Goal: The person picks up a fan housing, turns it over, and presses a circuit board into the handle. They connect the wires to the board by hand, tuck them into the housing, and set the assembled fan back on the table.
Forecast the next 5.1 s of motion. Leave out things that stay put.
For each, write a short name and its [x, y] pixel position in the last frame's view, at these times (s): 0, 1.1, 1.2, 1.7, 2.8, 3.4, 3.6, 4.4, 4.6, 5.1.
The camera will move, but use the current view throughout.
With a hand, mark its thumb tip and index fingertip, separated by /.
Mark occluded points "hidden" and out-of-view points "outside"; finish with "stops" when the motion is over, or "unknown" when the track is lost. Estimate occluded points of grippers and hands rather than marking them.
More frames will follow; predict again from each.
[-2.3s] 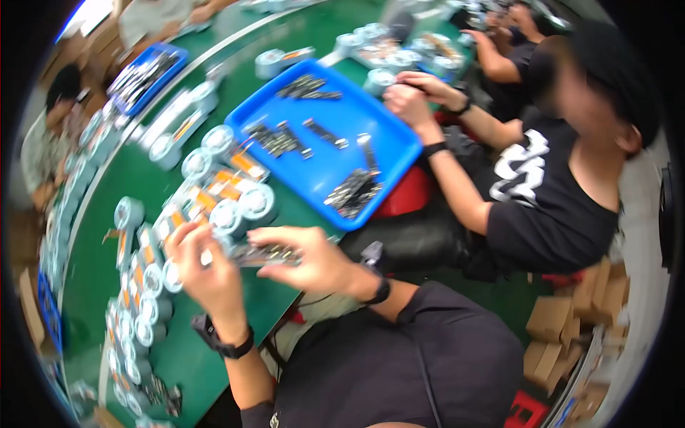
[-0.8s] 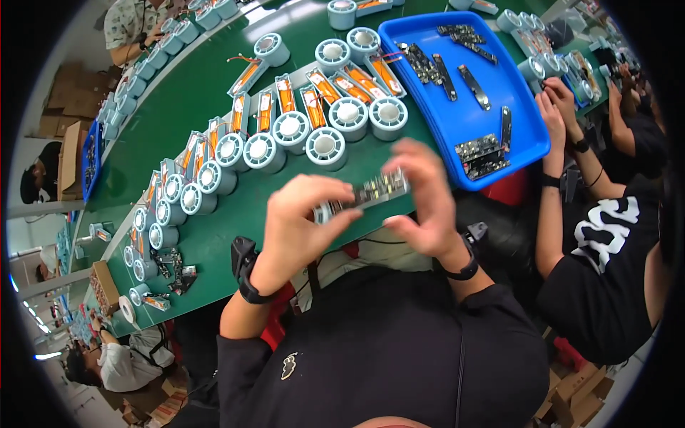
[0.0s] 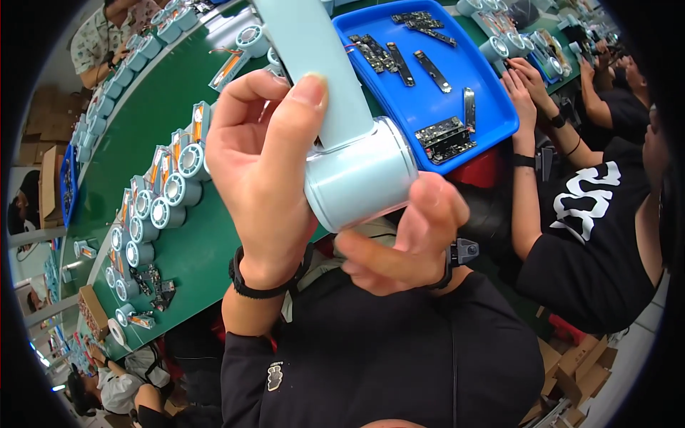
light blue handheld fan housing: [342, 128] [285, 14] [284, 7] outside outside [274, 9] [275, 4] outside stops
light blue handheld fan housing: [242, 52] [242, 52] [242, 52] [242, 52] [242, 52] [242, 52] [242, 52] outside outside [256, 214]
left hand: [304, 88]/[285, 87] [198, 83]/[203, 96] [192, 73]/[195, 88] [207, 72]/[197, 84] [243, 4]/[234, 3] [264, 41]/[260, 34] [270, 35]/[269, 24] outside outside [279, 245]/[281, 227]
right hand: [350, 271]/[336, 232] [328, 200]/[323, 167] [326, 197]/[321, 166] [338, 179]/[335, 149] [334, 191]/[323, 167] [337, 189]/[328, 161] [338, 190]/[329, 161] [332, 184]/[327, 180] [333, 183]/[327, 179] [323, 172]/[324, 167]

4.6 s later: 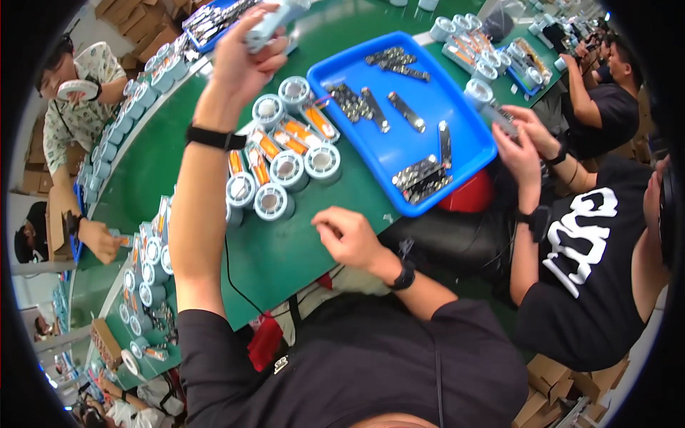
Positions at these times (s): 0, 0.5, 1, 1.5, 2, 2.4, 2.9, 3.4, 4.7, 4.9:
light blue handheld fan housing: [274, 22] [252, 263] [257, 252] stops
left hand: [261, 16]/[281, 10] [276, 286]/[277, 270] [349, 307]/[325, 267] [409, 301]/[415, 266] [424, 307]/[435, 280] [424, 302]/[428, 276] [416, 324]/[430, 302] [287, 316]/[284, 304] [367, 366]/[364, 364] [369, 365]/[369, 362]
right hand: [322, 226]/[316, 223] [309, 221]/[309, 217] [288, 278]/[293, 269] [296, 275]/[301, 266] [285, 262]/[287, 256] [290, 255]/[289, 248] [334, 266]/[331, 251] [336, 285]/[330, 279] [309, 382]/[269, 378] [301, 372]/[268, 368]

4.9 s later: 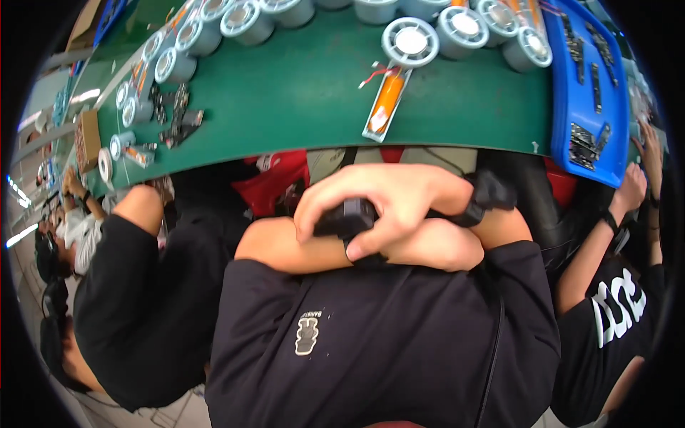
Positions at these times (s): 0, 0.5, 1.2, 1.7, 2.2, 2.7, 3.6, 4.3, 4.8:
light blue handheld fan housing: [399, 67] [399, 67] [397, 82] [394, 73] [395, 64] [395, 64] [395, 64] [398, 72] [402, 77]
narrow black circuit board: [579, 60] [579, 60] [570, 63] [480, 44] [332, 119] [363, 94] [375, 89] [373, 85] [374, 95]
left hand: [421, 286]/[416, 280] [408, 219]/[404, 217] [405, 126]/[380, 88] [425, 155]/[399, 152] [355, 130]/[331, 118] [383, 107]/[383, 76] [383, 104]/[384, 85] [383, 101]/[376, 70] [378, 111]/[372, 77]
right hand: [361, 264]/[313, 239] [536, 255]/[526, 205] [569, 62]/[576, 62] [488, 70]/[484, 49] [408, 136]/[405, 98] [398, 96]/[395, 79] [398, 97]/[398, 91] [408, 112]/[415, 94] [402, 91]/[400, 76]

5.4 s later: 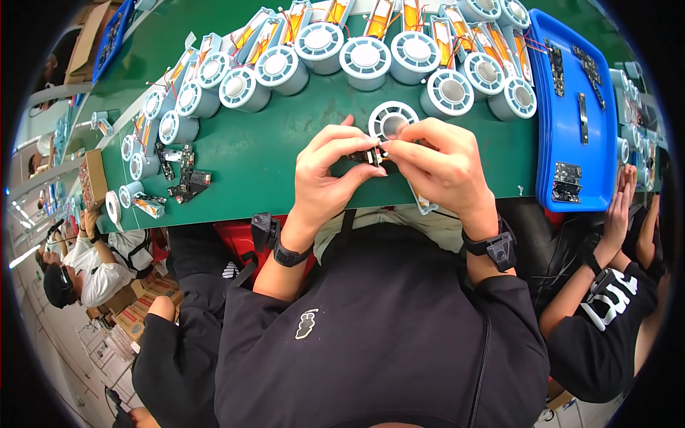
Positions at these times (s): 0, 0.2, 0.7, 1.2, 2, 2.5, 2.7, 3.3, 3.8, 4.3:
narrow black circuit board: [367, 156] [375, 163] [371, 156] [373, 162] [409, 158] [352, 141] [352, 143] [372, 161] [368, 146] [361, 146]
left hand: [379, 171]/[378, 143] [384, 175]/[382, 147] [381, 171]/[378, 138] [381, 177]/[381, 146] [403, 159]/[397, 143] [369, 141]/[362, 118] [369, 143]/[360, 119] [369, 168]/[373, 146] [368, 152]/[367, 132] [366, 155]/[362, 132]
right hand: [396, 155]/[390, 146] [397, 160]/[391, 152] [398, 161]/[391, 153] [399, 165]/[391, 157] [405, 157]/[409, 147] [409, 169]/[395, 153] [404, 175]/[389, 163] [396, 164]/[387, 154] [391, 151]/[389, 141] [388, 150]/[393, 147]

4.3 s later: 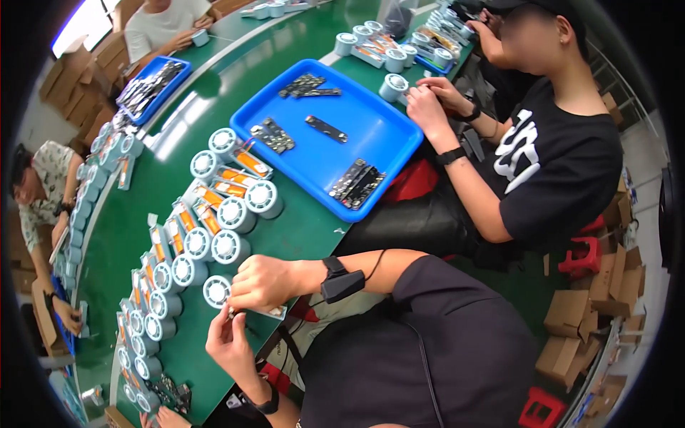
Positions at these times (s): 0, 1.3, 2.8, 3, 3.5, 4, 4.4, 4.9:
light blue handheld fan housing: [228, 295] [228, 295] [257, 276] [260, 273] [237, 274] [235, 293] [245, 289] [241, 287]
narrow black circuit board: [232, 312] [241, 314] [269, 247] [280, 247] [272, 258] [264, 270] [275, 269] [274, 271]
left hand: [238, 315]/[226, 304] [253, 309]/[249, 301] [262, 267]/[255, 270] [267, 274]/[262, 274] [271, 277]/[261, 273] [241, 300]/[233, 288] [256, 300]/[251, 290] [252, 297]/[247, 290]
right hand: [242, 303]/[241, 299] [246, 302]/[249, 289] [276, 256]/[266, 249] [281, 257]/[268, 249] [279, 259]/[271, 250] [267, 276]/[257, 264] [277, 279]/[268, 267] [274, 278]/[260, 265]

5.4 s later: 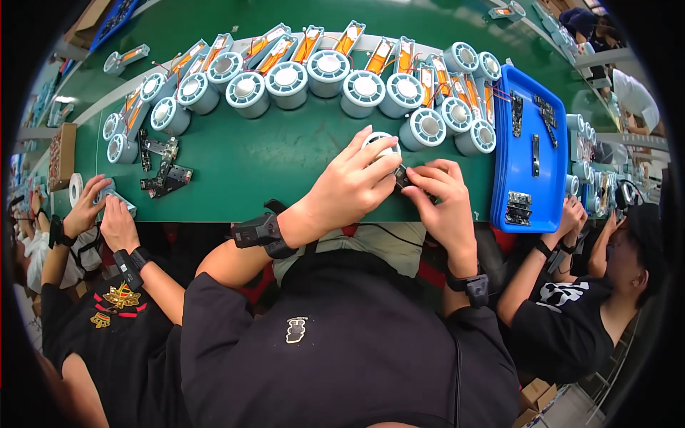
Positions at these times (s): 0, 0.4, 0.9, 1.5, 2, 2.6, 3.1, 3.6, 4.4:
light blue handheld fan housing: [394, 168] [402, 178] outside [421, 2] [421, 2] hidden hidden hidden hidden
light blue handheld fan housing: outside outside outside outside [396, 182] [389, 155] stops
narrow black circuit board: [407, 180] [411, 186] outside [446, 7] [446, 7] hidden hidden hidden hidden
narrow black circuit board: hidden hidden hidden [513, 200] [510, 198] [489, 211] [339, 179] [348, 177] [364, 183]
left hand: [384, 187]/[381, 180] [383, 185]/[385, 180] [362, 1]/outside outside [351, 170]/[397, 163] [363, 188]/[386, 166] [356, 185]/[358, 161] [353, 184]/[357, 161] [369, 196]/[375, 168]
right hand: [413, 188]/[411, 170] [420, 192]/[419, 171] [419, 188]/[417, 186] [415, 188]/[415, 184] [512, 204]/[527, 193] [494, 213]/[523, 200] [389, 193]/[387, 178] [378, 186]/[375, 178] [381, 176]/[380, 171]

